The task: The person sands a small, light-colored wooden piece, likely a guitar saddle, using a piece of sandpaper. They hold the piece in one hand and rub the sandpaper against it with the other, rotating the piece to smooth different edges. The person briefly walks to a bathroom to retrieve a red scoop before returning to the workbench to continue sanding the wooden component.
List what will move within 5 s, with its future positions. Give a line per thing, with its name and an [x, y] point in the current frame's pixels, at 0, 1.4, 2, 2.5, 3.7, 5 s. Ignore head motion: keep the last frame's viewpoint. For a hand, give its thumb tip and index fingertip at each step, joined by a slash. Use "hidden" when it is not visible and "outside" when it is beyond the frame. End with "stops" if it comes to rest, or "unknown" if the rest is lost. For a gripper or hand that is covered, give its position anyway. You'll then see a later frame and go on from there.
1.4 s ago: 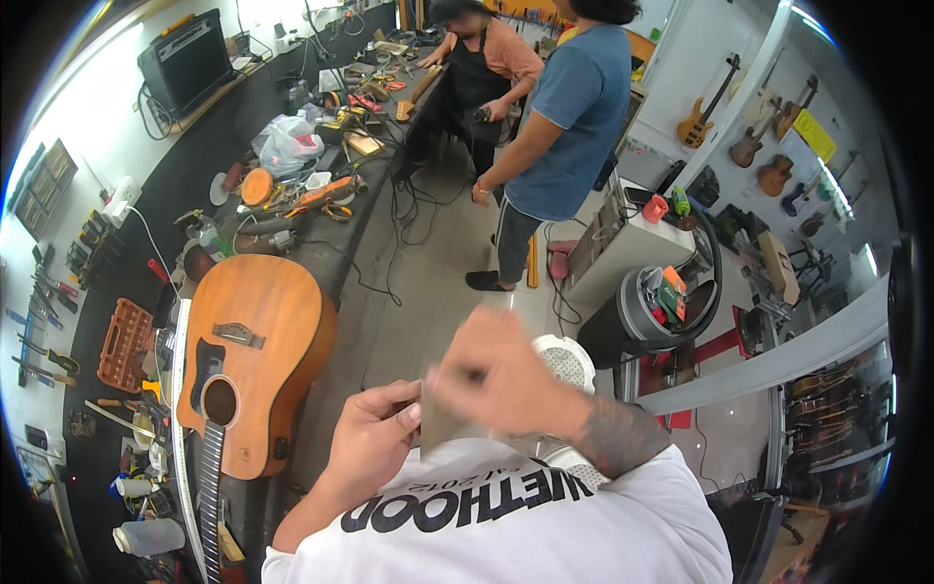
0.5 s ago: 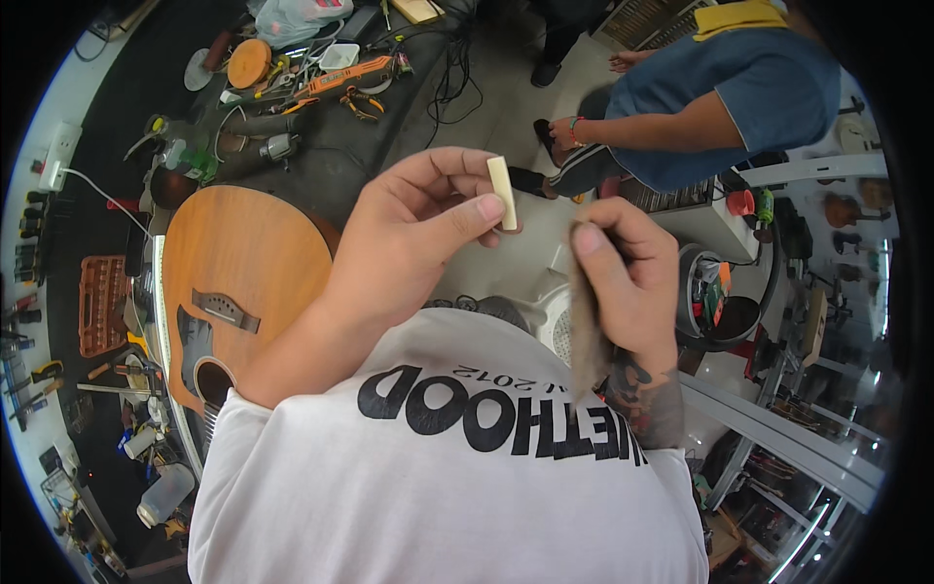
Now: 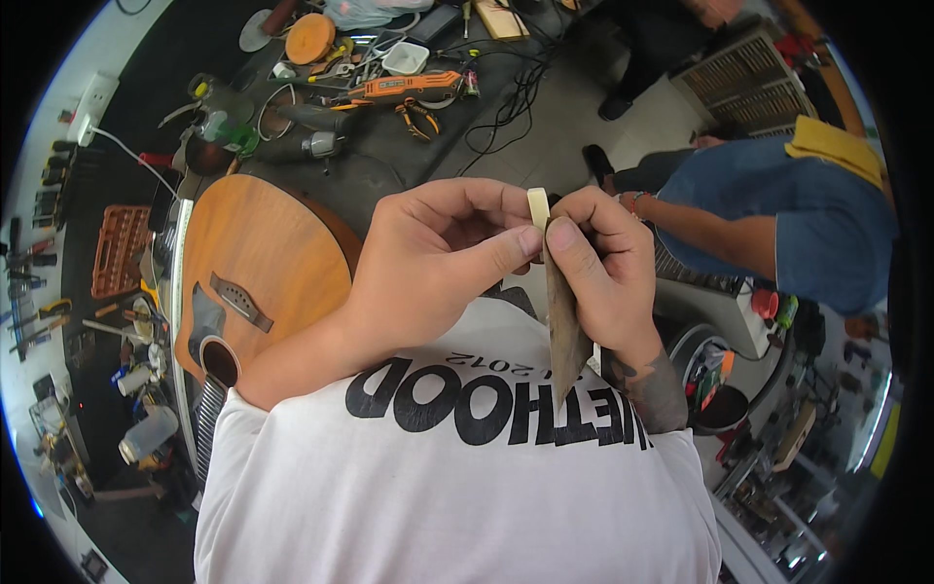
small cream-colored guitar nut piece: [539, 209] [451, 191] [364, 221] [293, 231] [294, 246] [247, 259]
gray-brown sandpaper sheet: [566, 321] [533, 268] [534, 260] [424, 309] [404, 321] [422, 316]
left hand: [530, 236]/[534, 209] [458, 223]/[444, 188] [356, 242]/[345, 209] [278, 261]/[270, 191] [301, 271]/[270, 216] [232, 297]/[219, 222]
right hand: [545, 226]/[550, 235] [453, 182]/[479, 167] [463, 196]/[476, 180] [355, 232]/[367, 198] [308, 251]/[324, 230] [333, 260]/[349, 222]

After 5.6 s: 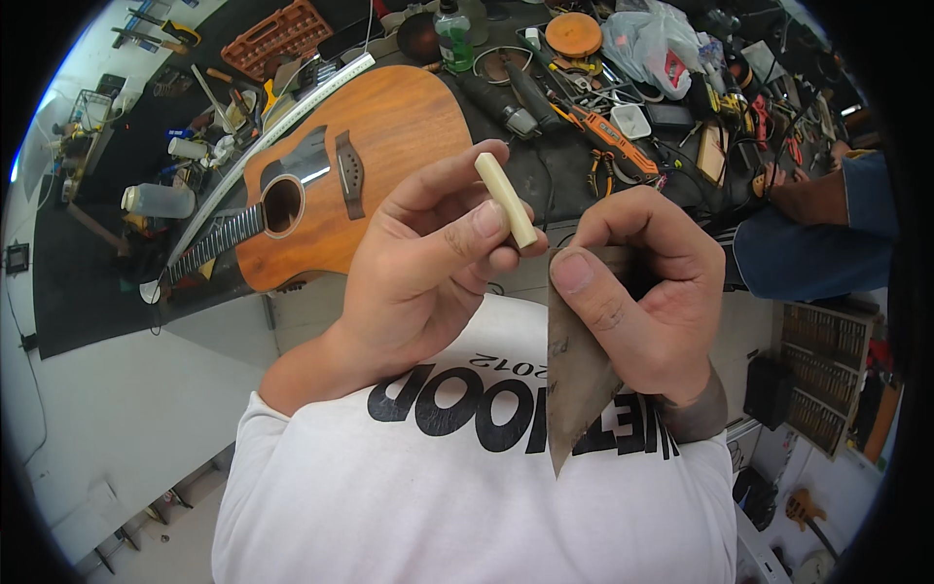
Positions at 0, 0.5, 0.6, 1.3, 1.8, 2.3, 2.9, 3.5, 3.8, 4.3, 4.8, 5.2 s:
small cream-colored guitar nut piece: [506, 200] [516, 214] [527, 224] [529, 216] [518, 214] [507, 212] [531, 244] [524, 237] [522, 240] [501, 237] [356, 237] [212, 213]
gray-brown sandpaper sheet: [578, 365] [563, 351] [564, 344] [568, 344] [559, 315] [620, 312] [568, 337] [590, 316] [598, 296] [635, 279] [584, 326] [453, 301]
left hand: [477, 211]/[497, 138] [497, 245]/[504, 159] [515, 272]/[527, 193] [516, 242]/[528, 175] [512, 251]/[522, 189] [496, 237]/[497, 183] [501, 263]/[512, 230] [492, 253]/[501, 219] [487, 258]/[496, 226] [500, 263]/[495, 185] [357, 259]/[342, 207] [221, 233]/[202, 205]
right hand: [562, 270]/[581, 247] [544, 257]/[567, 243] [542, 240]/[566, 229] [547, 249]/[570, 238] [536, 198]/[557, 193] [609, 215]/[618, 215] [543, 229]/[564, 218] [565, 215]/[594, 206] [568, 201]/[592, 197] [625, 196]/[626, 193] [583, 266]/[584, 264] [455, 227]/[464, 222]

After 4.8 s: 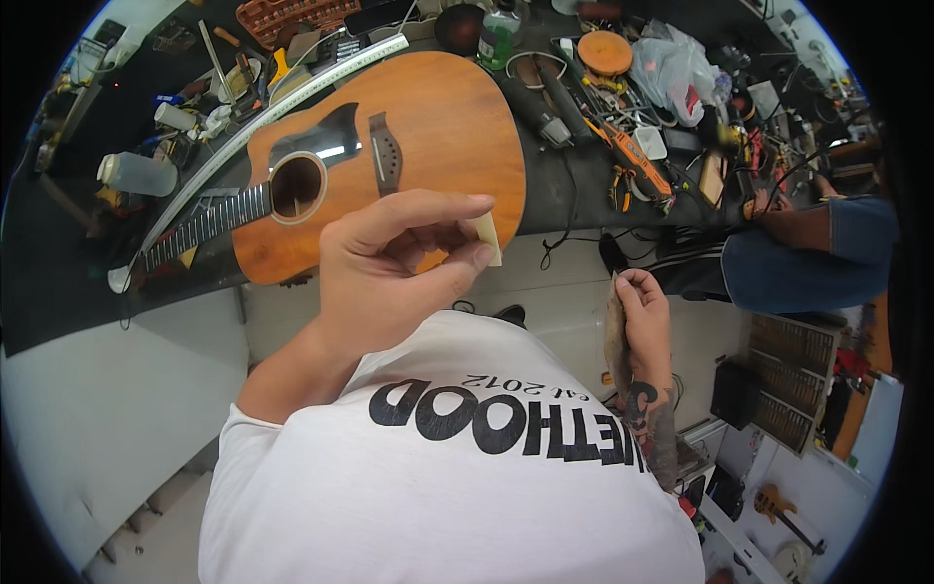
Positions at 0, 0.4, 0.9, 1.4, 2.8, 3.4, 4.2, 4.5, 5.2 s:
small cream-colored guitar nut piece: [487, 238] [262, 178] [259, 185] [321, 225] [294, 208] [335, 172] [349, 200] [345, 194] [340, 191]
gray-brown sandpaper sheet: [616, 336] [523, 310] [486, 272] [306, 293] [474, 217] [349, 272] [410, 266] [422, 270] [377, 280]
left hand: [473, 262]/[485, 202] [269, 207]/[248, 165] [262, 210]/[242, 176] [314, 250]/[315, 213] [274, 214]/[294, 159] [301, 174]/[345, 144] [315, 186]/[361, 169] [308, 188]/[356, 173] [308, 190]/[344, 173]
right hand: [619, 280]/[619, 278] [532, 235]/[537, 230] [500, 191]/[511, 175] [303, 226]/[297, 201] [447, 125]/[463, 122] [340, 192]/[353, 171] [360, 163]/[374, 170] [375, 157]/[386, 164] [337, 167]/[350, 174]

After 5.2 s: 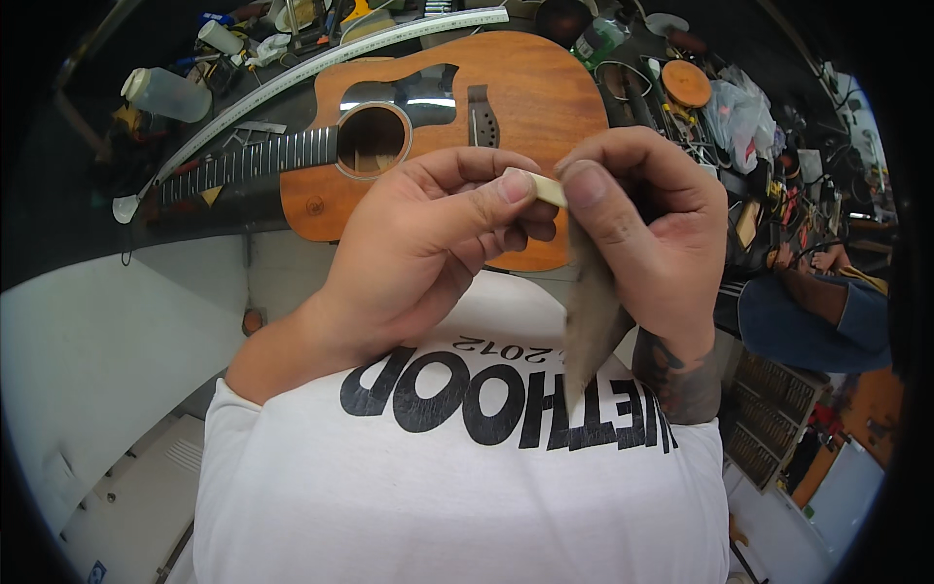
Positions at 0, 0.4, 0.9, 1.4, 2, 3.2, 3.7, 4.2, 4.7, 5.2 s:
small cream-colored guitar nut piece: [540, 187] [541, 203] [537, 214] [531, 215] [541, 236] [559, 245] [556, 240] [547, 237] [538, 233] [530, 230]
gray-brown sandpaper sheet: [593, 307] [621, 308] [605, 329] [605, 326] [642, 301] [631, 352] [634, 352] [633, 347] [620, 320] [643, 298]
left hand: [509, 175]/[535, 165] [498, 188]/[524, 181] [505, 206]/[520, 189] [510, 214]/[519, 188] [513, 227]/[523, 202] [541, 248]/[562, 235] [537, 242]/[561, 231] [547, 224]/[572, 218] [535, 214]/[555, 204] [519, 235]/[541, 227]
right hand: [580, 174]/[564, 176] [605, 194]/[602, 187] [575, 229]/[582, 212] [571, 223]/[580, 220] [624, 198]/[625, 208] [609, 244]/[603, 225] [611, 245]/[614, 221] [598, 226]/[608, 207] [568, 205]/[582, 182] [606, 190]/[607, 178]

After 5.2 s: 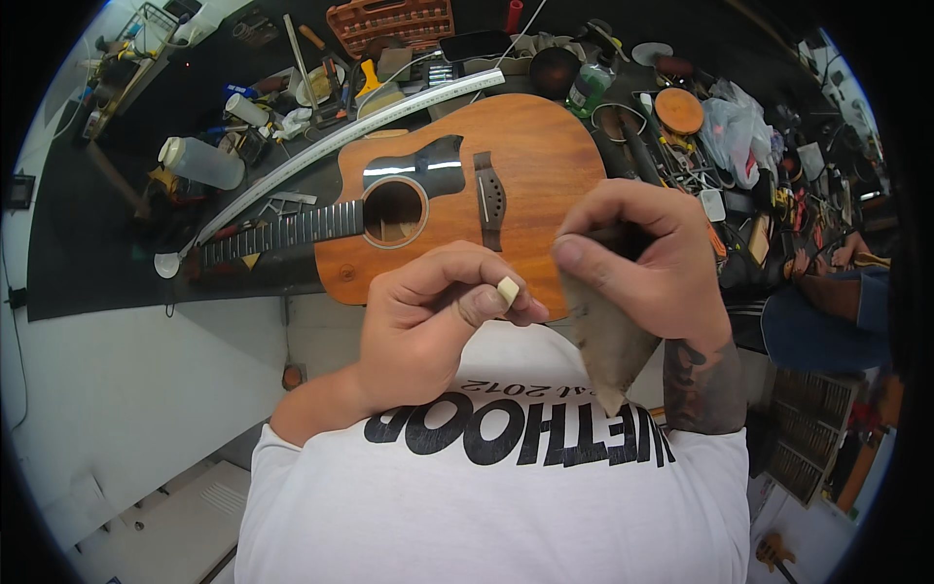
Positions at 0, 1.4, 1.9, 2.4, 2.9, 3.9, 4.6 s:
small cream-colored guitar nut piece: [506, 291] [417, 244] [497, 238] [487, 259] [456, 284] [392, 240] [213, 260]
gray-brown sandpaper sheet: [607, 336] [657, 336] [579, 352] [599, 324] [649, 351] [667, 411] hidden
left hand: [497, 296]/[516, 287] [392, 233]/[416, 218] [481, 233]/[502, 227] [474, 247]/[490, 249] [461, 280]/[483, 260] [396, 235]/[399, 225] [204, 262]/[202, 255]
right hand: [564, 250]/[569, 237] [650, 262]/[646, 252] [548, 266]/[558, 242] [563, 236]/[566, 229] [649, 290]/[650, 291] [683, 367]/[681, 370] [593, 414]/[598, 425]

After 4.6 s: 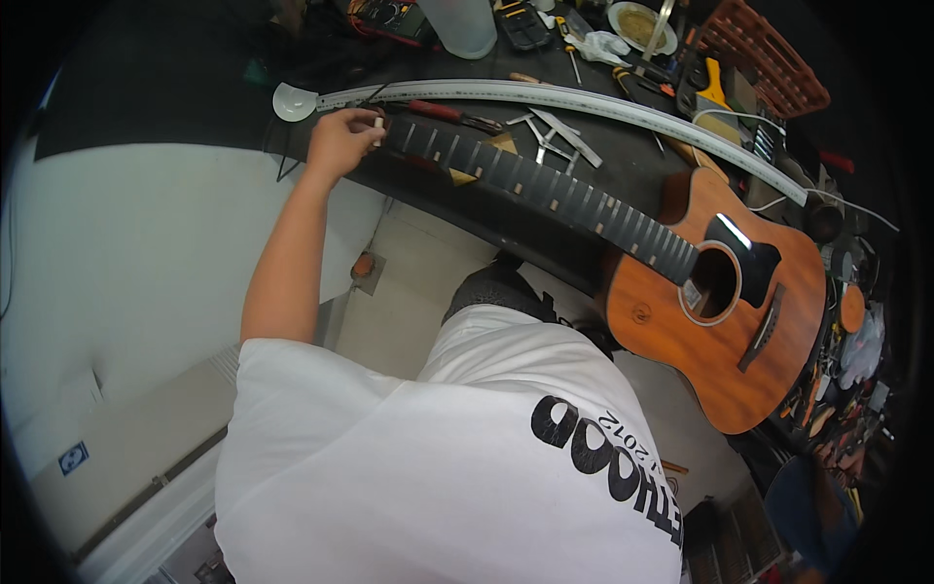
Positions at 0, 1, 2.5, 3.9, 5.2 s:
small cream-colored guitar nut piece: [378, 131] [405, 139] [403, 112] [407, 199] [612, 310]
gray-brown sandpaper sheet: hidden hidden [615, 490] [483, 486] [519, 449]
left hand: [379, 136]/[375, 123] [386, 158]/[406, 94] [367, 271]/[357, 255] [392, 212]/[406, 196] [628, 274]/[637, 301]
right hand: [659, 473]/[654, 480] [614, 489]/[607, 495] [634, 477]/[633, 477] [511, 482]/[510, 483] [608, 379]/[629, 373]

